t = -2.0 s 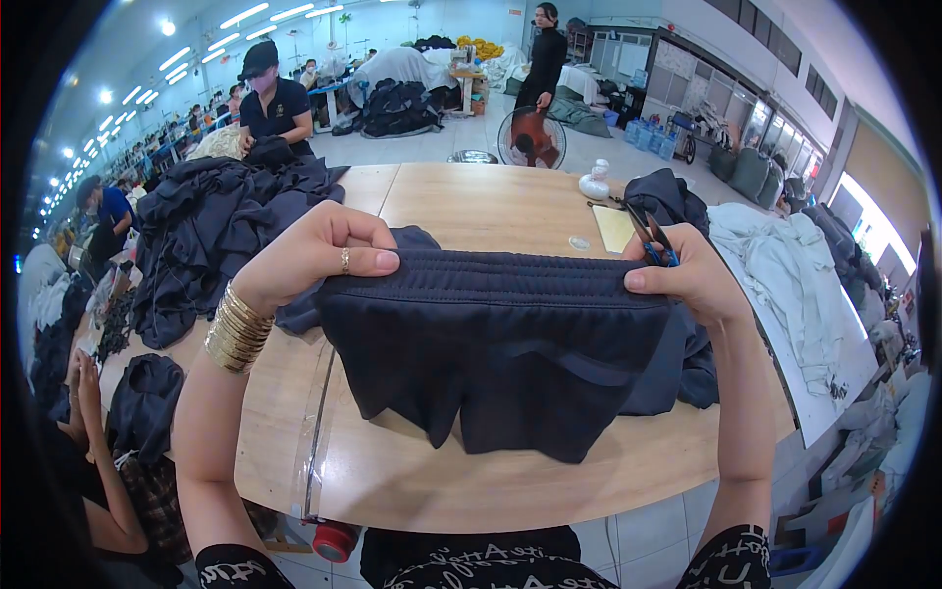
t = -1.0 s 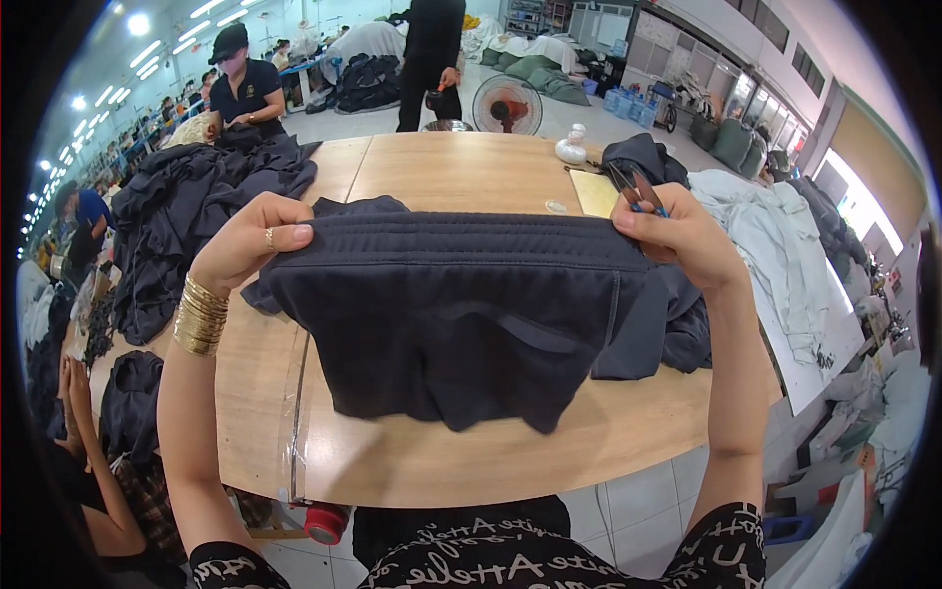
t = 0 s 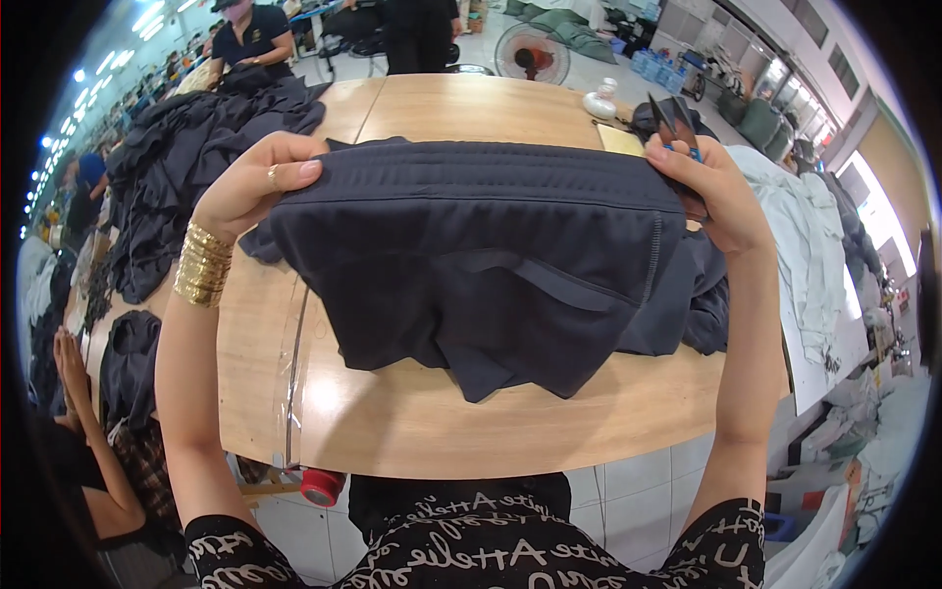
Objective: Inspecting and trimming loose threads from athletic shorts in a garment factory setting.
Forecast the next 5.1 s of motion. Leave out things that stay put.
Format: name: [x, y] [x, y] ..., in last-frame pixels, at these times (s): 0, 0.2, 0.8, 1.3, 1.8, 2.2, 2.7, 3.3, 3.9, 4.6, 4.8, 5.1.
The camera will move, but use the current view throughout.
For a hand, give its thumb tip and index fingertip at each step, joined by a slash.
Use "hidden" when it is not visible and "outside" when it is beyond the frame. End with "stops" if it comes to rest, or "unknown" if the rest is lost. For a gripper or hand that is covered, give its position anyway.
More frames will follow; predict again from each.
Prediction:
dark navy athletic shorts: [478, 265] [472, 249] [460, 298] [460, 298] [464, 306] [463, 301] [460, 294] [472, 293] [471, 301] stops
blue-handled thread snips: [679, 137] [651, 118] [584, 384] [534, 392] [540, 359] [548, 353] [559, 343] [594, 330] [568, 331] [523, 372] [529, 376] [536, 371]
left hand: [316, 163]/[323, 183] [340, 121]/[332, 130] [364, 393]/[366, 385] [395, 374]/[395, 356] [406, 381]/[403, 377] [432, 391]/[439, 381] [397, 383]/[377, 355] [409, 316]/[410, 333] [460, 409]/[467, 416] [450, 373]/[461, 374] [460, 366]/[476, 366] [473, 370]/[478, 361]
right hand: [646, 141]/[675, 177] [630, 101]/[648, 130] [563, 394]/[560, 380] [521, 395]/[524, 372] [530, 361]/[537, 359] [535, 355]/[543, 356] [539, 336]/[546, 348] [575, 317]/[581, 331] [550, 316]/[560, 337] [494, 376]/[510, 359] [494, 381]/[504, 373] [502, 377]/[515, 361]

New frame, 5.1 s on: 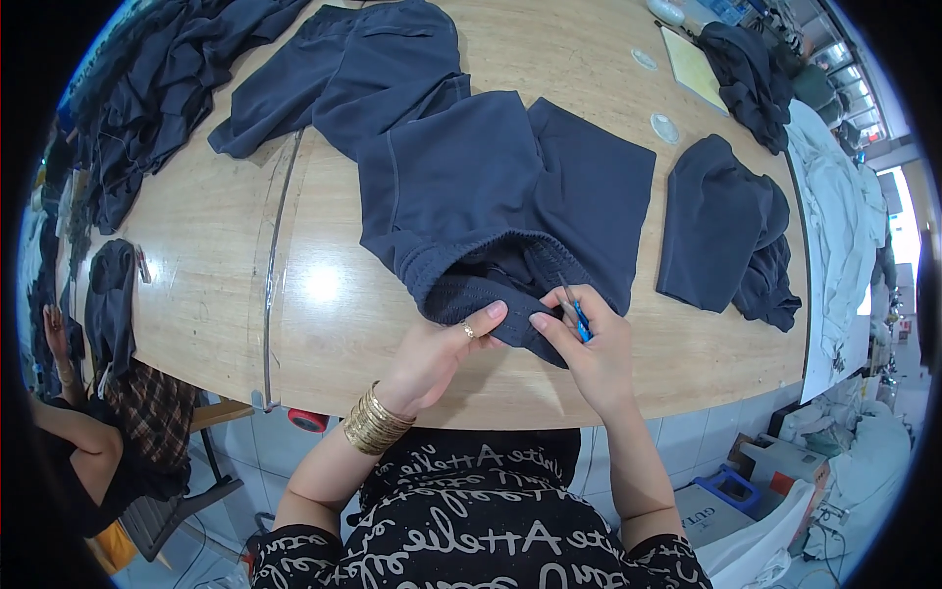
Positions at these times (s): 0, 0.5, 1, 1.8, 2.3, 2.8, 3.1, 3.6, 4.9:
blue-handled thread snips: [577, 317] [566, 329] [563, 334] [565, 336] [560, 335] [551, 330] [552, 332] [548, 330] [543, 329]
right hand: [533, 318]/[551, 297] [541, 343]/[561, 316] [540, 343]/[561, 317] [543, 340]/[562, 314] [539, 336]/[555, 328] [530, 333]/[552, 327] [532, 332]/[551, 325] [527, 332]/[550, 323] [525, 331]/[546, 319]

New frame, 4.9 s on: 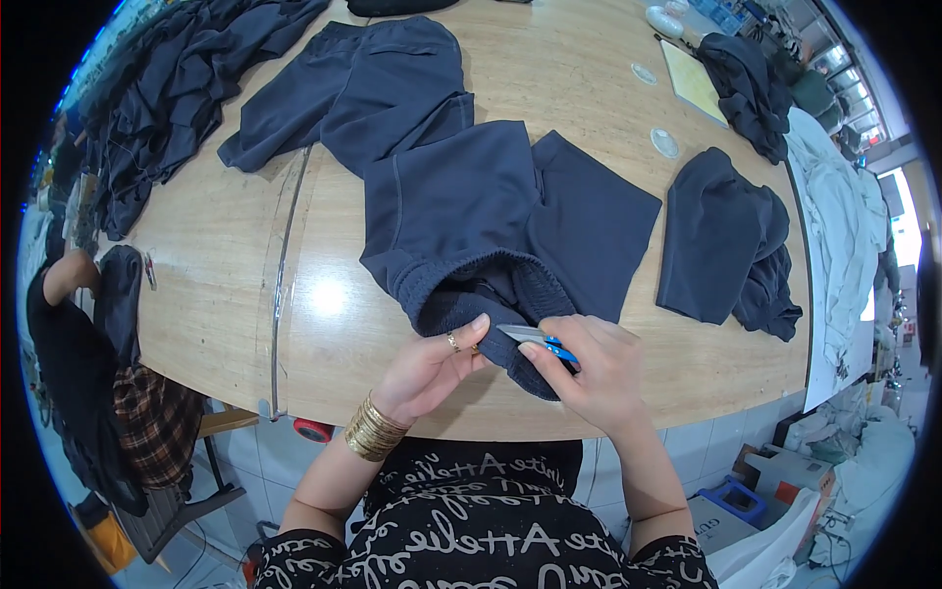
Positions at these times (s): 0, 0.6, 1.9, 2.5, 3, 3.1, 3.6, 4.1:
left hand: [473, 313]/[507, 318] [470, 316]/[497, 308] [480, 328]/[483, 295] [480, 323]/[486, 298] [476, 316]/[486, 296] [474, 318]/[484, 297] [482, 335]/[480, 296] [478, 341]/[478, 308]

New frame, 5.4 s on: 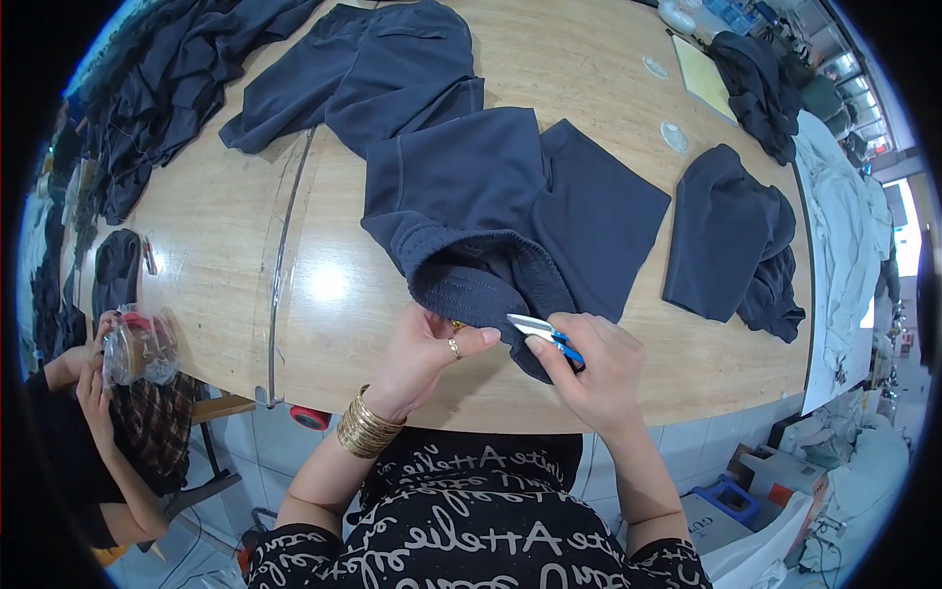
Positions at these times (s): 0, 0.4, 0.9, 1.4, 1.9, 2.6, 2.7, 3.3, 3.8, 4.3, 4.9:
blue-handled thread snips: [551, 339] [549, 342] [548, 345] [541, 347] [539, 349] [545, 347] [543, 346] [543, 346] [542, 345] [542, 348] [537, 352]

